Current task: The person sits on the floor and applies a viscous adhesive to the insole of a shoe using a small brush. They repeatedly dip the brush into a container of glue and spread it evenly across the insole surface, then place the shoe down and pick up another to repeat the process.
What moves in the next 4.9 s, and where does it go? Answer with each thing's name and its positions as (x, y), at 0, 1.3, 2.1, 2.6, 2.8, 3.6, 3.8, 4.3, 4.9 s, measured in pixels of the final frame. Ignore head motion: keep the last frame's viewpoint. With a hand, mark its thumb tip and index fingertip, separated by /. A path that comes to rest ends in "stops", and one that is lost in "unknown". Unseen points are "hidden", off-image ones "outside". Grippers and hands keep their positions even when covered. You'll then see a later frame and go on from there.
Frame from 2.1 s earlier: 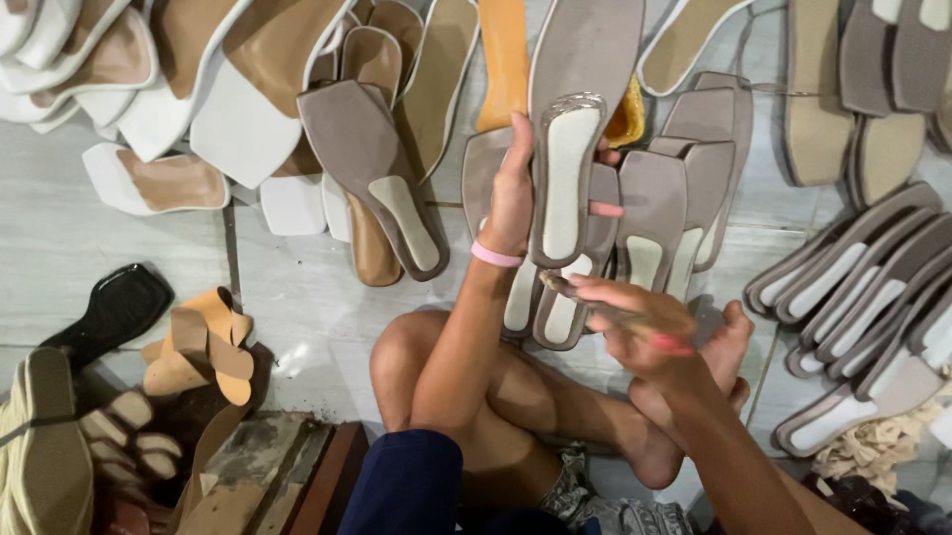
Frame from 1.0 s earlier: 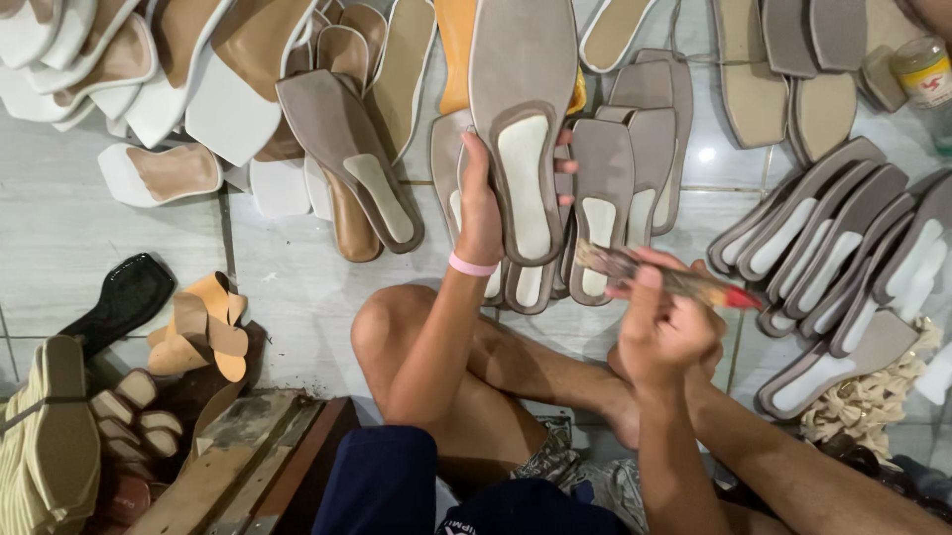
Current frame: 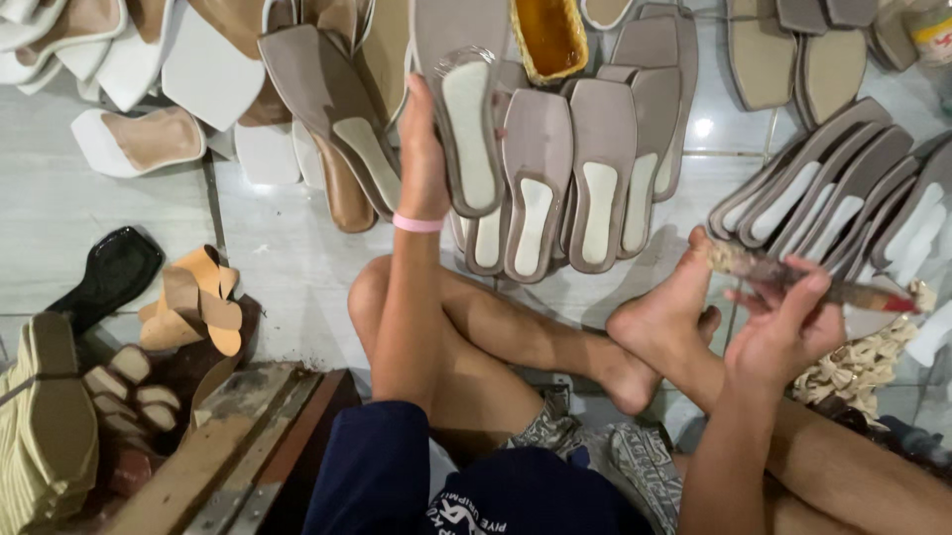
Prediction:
glue brush with red-tipped handle: (806, 281) (830, 395) (813, 377) (804, 215) (718, 92) (574, 28) (608, 10) outside outside
taupe insole with white heel pad: (463, 67) (690, 155) stops
taupe insole with white heel pad: (788, 163) (788, 163) (814, 140) (468, 39) (437, 23) (462, 32) stops
left hand: (406, 74)/(476, 73) (789, 219)/(784, 161) (758, 216)/(768, 164) (492, 146)/(481, 70) (456, 75)/(448, 41) (405, 65)/(446, 28) (399, 65)/(447, 32) (406, 63)/(461, 36) (394, 66)/(455, 39)
right hand: (821, 273)/(786, 261) (848, 402)/(819, 380) (832, 380)/(803, 358) (793, 212)/(784, 194) (702, 93)/(697, 76) (565, 43)/(559, 33) (593, 16)/(592, 9) outside outside

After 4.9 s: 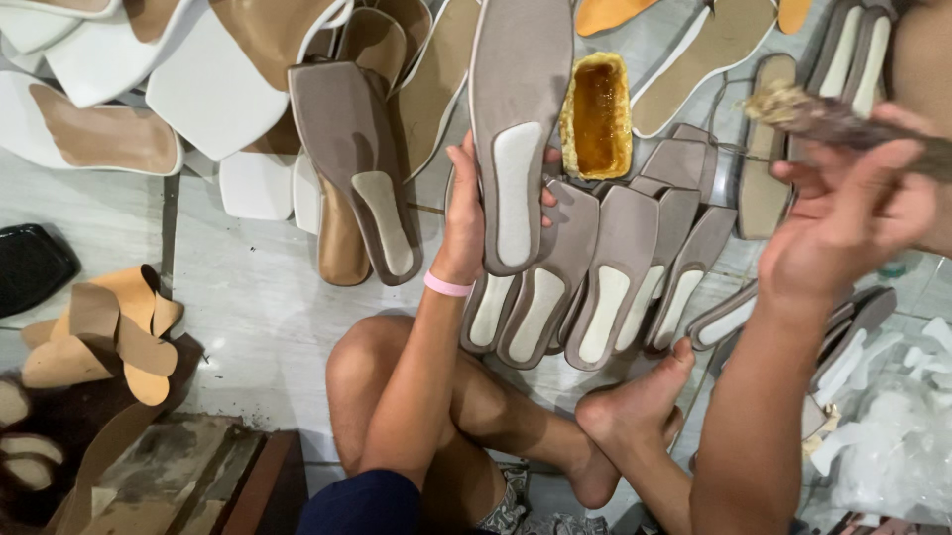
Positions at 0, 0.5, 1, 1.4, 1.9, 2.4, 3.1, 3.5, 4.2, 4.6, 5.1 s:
glue brush with red-tipped handle: (863, 134) (722, 141) (767, 142) (691, 239) (602, 236) (630, 212) (617, 237) (679, 202) (676, 185) (691, 197) (622, 246)
taupe insole with white heel pad: (519, 116) (519, 119) (520, 119) (532, 123) (542, 112) (563, 108) (562, 128) (574, 157) (589, 172) (579, 164) (554, 148)
left hand: (448, 144)/(513, 125) (450, 144)/(515, 121) (448, 147)/(511, 119) (471, 158)/(521, 124) (490, 169)/(518, 117) (517, 187)/(539, 126) (505, 180)/(536, 128) (505, 173)/(553, 140) (517, 171)/(571, 150) (505, 166)/(563, 144) (484, 157)/(541, 138)
right hand: (891, 156)/(860, 126) (723, 136)/(703, 130) (767, 131)/(745, 125) (675, 237)/(673, 211) (573, 224)/(579, 211) (597, 201)/(600, 185) (585, 222)/(591, 206) (642, 193)/(639, 179) (659, 178)/(638, 171) (666, 190)/(656, 177) (604, 236)/(596, 223)

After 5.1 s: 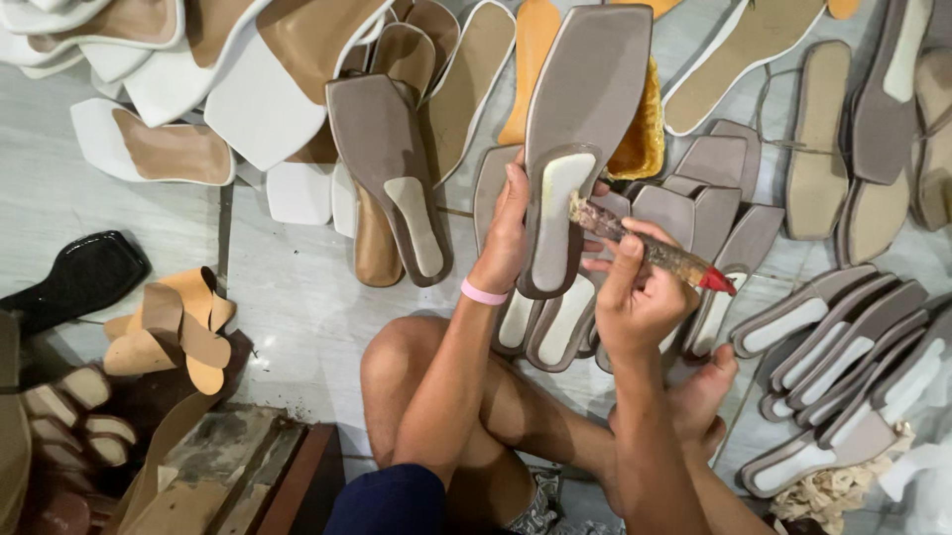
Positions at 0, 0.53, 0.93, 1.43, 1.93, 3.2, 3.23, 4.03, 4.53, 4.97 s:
glue brush with red-tipped handle: (652, 247) (681, 270) (615, 221) (592, 304) (737, 217) (760, 131) (781, 129) (621, 243) (589, 271) (600, 298)
taupe insole with white heel pad: (579, 149) (577, 145) (577, 138) (552, 128) (526, 126) (517, 122) (516, 121) (524, 124) (515, 123) (514, 126)
left hand: (509, 160)/(568, 139) (525, 165)/(565, 133) (529, 170)/(549, 130) (503, 166)/(542, 127) (472, 156)/(528, 131) (463, 150)/(523, 124) (463, 150)/(526, 124) (476, 154)/(524, 116) (468, 154)/(508, 114) (458, 153)/(538, 131)
right hand: (631, 236)/(625, 223) (661, 260)/(655, 244) (590, 206)/(597, 191) (571, 289)/(577, 278) (718, 210)/(716, 194) (755, 127)/(749, 119) (766, 126)/(758, 117) (597, 235)/(592, 218) (564, 262)/(562, 250) (573, 289)/(581, 278)

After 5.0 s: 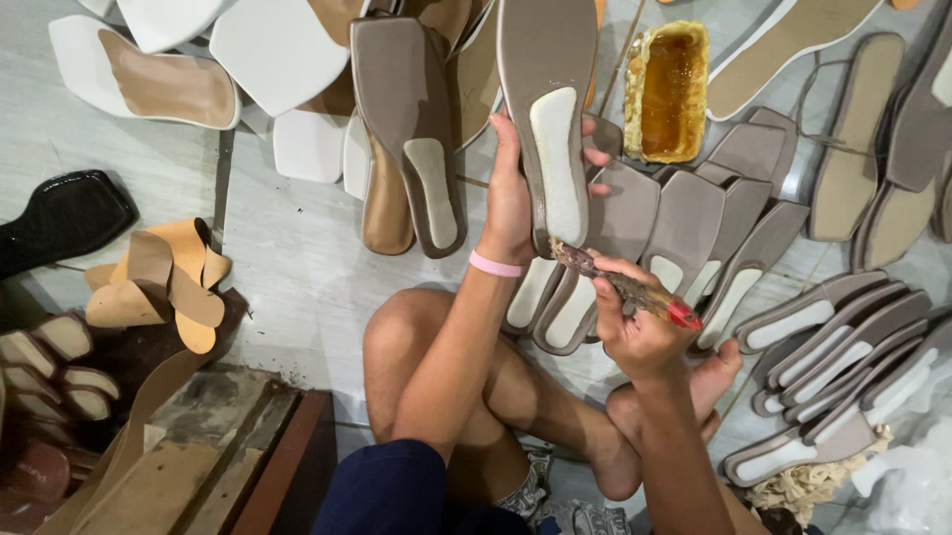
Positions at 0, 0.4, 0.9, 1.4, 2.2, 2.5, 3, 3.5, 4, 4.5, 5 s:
glue brush with red-tipped handle: (625, 285) (658, 295) (670, 265) (644, 267) (612, 322) (629, 309) (661, 293) (680, 218) (685, 312) (664, 295) (658, 261)
taupe insole with white heel pad: (550, 92) (553, 91) (576, 101) (579, 104) (585, 108) (589, 107) (608, 117) (625, 125) (617, 117) (627, 121) (644, 124)
left hand: (487, 117)/(575, 101) (485, 115)/(580, 102) (503, 124)/(598, 111) (503, 122)/(598, 113) (511, 119)/(605, 116) (516, 120)/(607, 117) (530, 124)/(628, 141) (548, 126)/(641, 146) (548, 124)/(630, 134) (557, 130)/(630, 129) (581, 160)/(618, 127)
right hand: (598, 273)/(607, 263) (623, 281)/(637, 261) (644, 249)/(643, 236) (616, 251)/(632, 232) (586, 307)/(598, 289) (605, 300)/(611, 276) (625, 288)/(628, 273) (654, 199)/(665, 182) (654, 295)/(657, 281) (635, 282)/(639, 266) (629, 245)/(631, 229)

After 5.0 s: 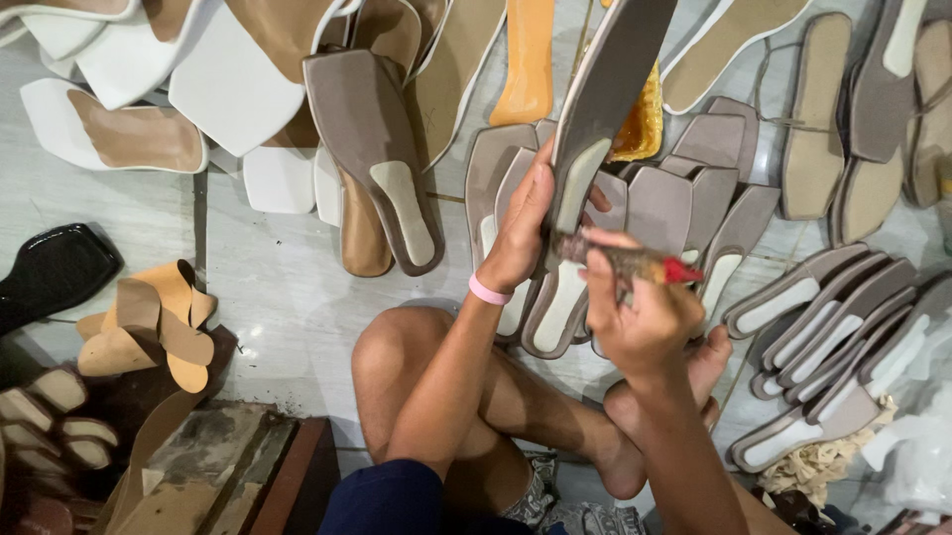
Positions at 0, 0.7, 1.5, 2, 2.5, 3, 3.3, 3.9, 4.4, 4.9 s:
glue brush with red-tipped handle: (625, 259) (764, 194) (673, 231) (669, 292) (651, 223) (646, 241) (610, 331) (643, 232) (676, 314) (605, 337)
taupe insole with white heel pad: (598, 126) (607, 146) (594, 141) (591, 133) (606, 138) (605, 139) (604, 139) (608, 142) (595, 133) (592, 136)
left hand: (540, 168)/(576, 131) (534, 157)/(590, 129) (522, 147)/(577, 118) (523, 143)/(584, 126) (535, 154)/(576, 120) (530, 155)/(575, 122) (531, 152)/(580, 120) (537, 152)/(580, 124) (533, 144)/(581, 115) (526, 148)/(572, 116)
right hand: (595, 246)/(596, 229) (725, 180)/(720, 154) (644, 222)/(649, 199) (643, 280)/(640, 265) (622, 219)/(616, 215) (620, 215)/(626, 200) (590, 331)/(582, 306) (620, 206)/(625, 197) (641, 307)/(642, 284) (587, 333)/(587, 320)

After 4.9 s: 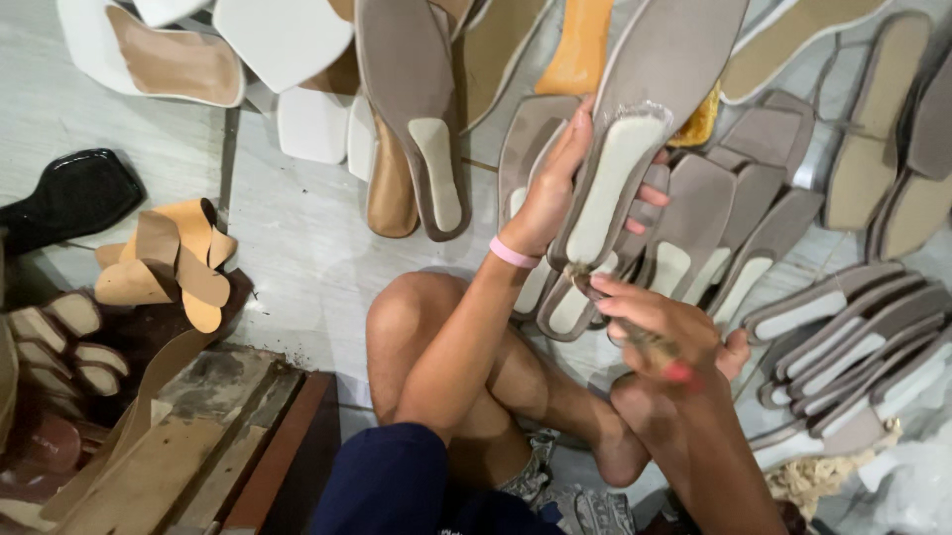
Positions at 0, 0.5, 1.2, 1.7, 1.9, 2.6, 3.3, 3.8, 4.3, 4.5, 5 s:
glue brush with red-tipped handle: (631, 322) (662, 281) (702, 346) (636, 321) (670, 306) (777, 145) (915, 249) (831, 455) (810, 438) (806, 422) (805, 419)
taupe insole with white heel pad: (646, 113) (653, 115) (644, 116) (628, 110) (644, 109) (660, 107) (647, 101) (586, 144) (480, 205) (449, 215) (516, 233)
left hand: (576, 117)/(625, 91) (577, 114)/(663, 124) (574, 110)/(655, 122) (566, 105)/(652, 119) (573, 110)/(660, 126) (579, 113)/(669, 129) (576, 104)/(654, 114) (535, 151)/(581, 149) (440, 219)/(463, 177) (396, 230)/(425, 180) (501, 201)/(508, 173)
right hand: (612, 317)/(614, 303) (632, 276)/(627, 274) (661, 321)/(655, 303) (620, 312)/(613, 304) (635, 290)/(638, 280) (742, 134)/(750, 124) (927, 273)/(920, 241) (852, 481)/(824, 444) (822, 457)/(821, 419) (821, 442)/(817, 403) (828, 437)/(818, 396)

